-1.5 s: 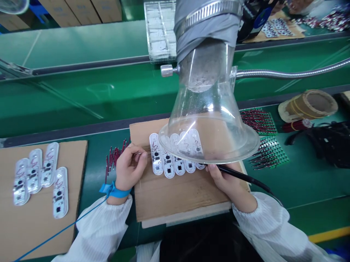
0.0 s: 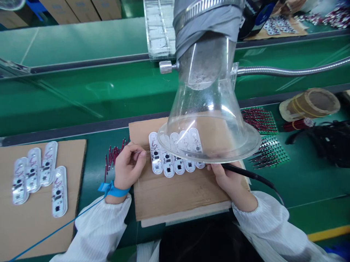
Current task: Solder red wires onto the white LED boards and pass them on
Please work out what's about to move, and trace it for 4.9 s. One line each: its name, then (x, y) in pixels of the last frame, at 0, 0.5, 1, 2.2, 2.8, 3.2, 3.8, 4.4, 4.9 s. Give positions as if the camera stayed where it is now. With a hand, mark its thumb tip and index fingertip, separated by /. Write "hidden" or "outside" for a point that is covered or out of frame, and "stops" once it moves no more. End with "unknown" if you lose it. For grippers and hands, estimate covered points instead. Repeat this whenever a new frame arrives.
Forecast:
black soldering iron: (227, 167) (227, 167) (227, 167) (228, 166) (229, 166) (235, 166) (227, 169) (221, 169) (224, 170)
right hand: (211, 159)/(209, 163) (211, 159)/(208, 162) (211, 159)/(208, 161) (210, 158)/(209, 165) (212, 157)/(211, 166) (223, 159)/(221, 159) (211, 162)/(209, 167) (200, 165)/(199, 162) (208, 163)/(205, 166)

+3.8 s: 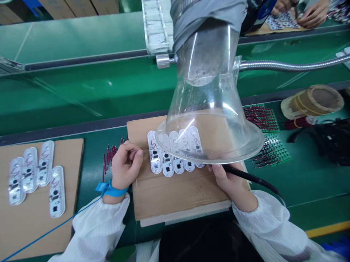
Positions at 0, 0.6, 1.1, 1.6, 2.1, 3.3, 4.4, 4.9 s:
black soldering iron: (227, 168) (222, 169) (224, 169) (225, 167) (225, 167) (209, 163) (205, 167) (209, 166)
thin silver solder wire: (144, 151) (145, 149) (146, 150) (146, 151) (146, 151) (137, 148) (141, 151) (143, 150)
left hand: (141, 150)/(139, 153) (142, 150)/(141, 152) (143, 151)/(142, 152) (143, 151)/(141, 153) (143, 151)/(142, 153) (130, 147)/(130, 152) (135, 148)/(134, 155) (136, 148)/(136, 154)
right hand: (211, 161)/(209, 166) (200, 164)/(199, 161) (208, 162)/(206, 165) (208, 160)/(207, 164) (208, 160)/(207, 165) (194, 158)/(192, 153) (189, 160)/(187, 161) (196, 160)/(193, 157)

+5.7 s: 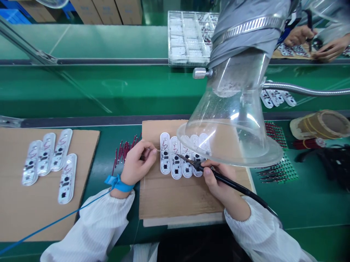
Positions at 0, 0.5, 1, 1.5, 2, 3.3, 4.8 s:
thin silver solder wire: (159, 151) (157, 150) (158, 150) (159, 150) (160, 151) (156, 150) (157, 159)
left hand: (154, 150)/(154, 153) (152, 148)/(152, 153) (153, 149)/(153, 153) (154, 150)/(155, 153) (156, 151)/(156, 153) (152, 148)/(150, 152) (152, 157)/(152, 160)
right hand: (204, 166)/(201, 167) (205, 167)/(203, 168) (203, 168)/(200, 167) (202, 167)/(199, 168) (204, 166)/(201, 165) (212, 166)/(206, 164) (207, 169)/(202, 168)

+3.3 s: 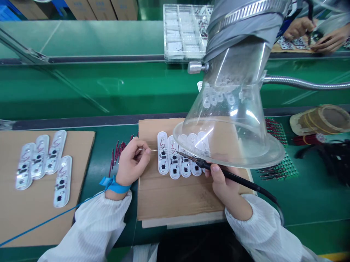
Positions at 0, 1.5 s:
thin silver solder wire: (154, 150) (154, 158)
left hand: (149, 148)/(147, 152) (150, 157)/(149, 160)

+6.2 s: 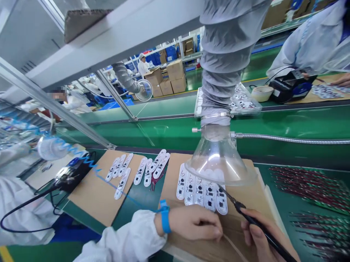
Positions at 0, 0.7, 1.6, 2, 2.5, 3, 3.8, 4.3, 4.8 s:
black soldering iron: hidden (259, 252) outside outside outside outside outside outside outside
thin silver solder wire: (232, 245) (224, 215) (182, 183) (181, 181) (181, 181) (183, 181) (183, 182) stops
left hand: (218, 232)/(211, 234) (212, 210)/(204, 217) (182, 181)/(177, 185) (181, 179)/(176, 183) (181, 179)/(176, 183) (182, 180)/(178, 184) (182, 181)/(178, 186) stops

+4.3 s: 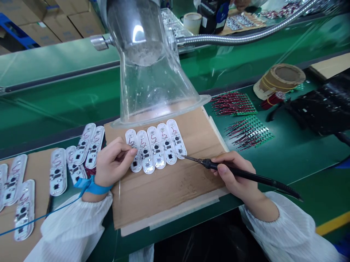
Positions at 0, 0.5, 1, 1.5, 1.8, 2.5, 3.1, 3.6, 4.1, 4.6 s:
black soldering iron: (230, 170) (229, 170) (227, 169) (227, 169) (227, 169) (229, 169) (228, 169) (228, 170) (237, 170) (237, 169)
left hand: (135, 149)/(131, 156) (135, 149)/(131, 157) (136, 150)/(134, 157) (137, 149)/(135, 156) (137, 149)/(138, 154) stops
right hand: (215, 164)/(212, 163) (213, 165)/(210, 163) (211, 165)/(209, 161) (212, 164)/(210, 161) (212, 164)/(210, 161) (213, 164)/(212, 161) (213, 164)/(212, 161) (213, 164)/(211, 161) (220, 165)/(218, 160) (222, 164)/(220, 159)

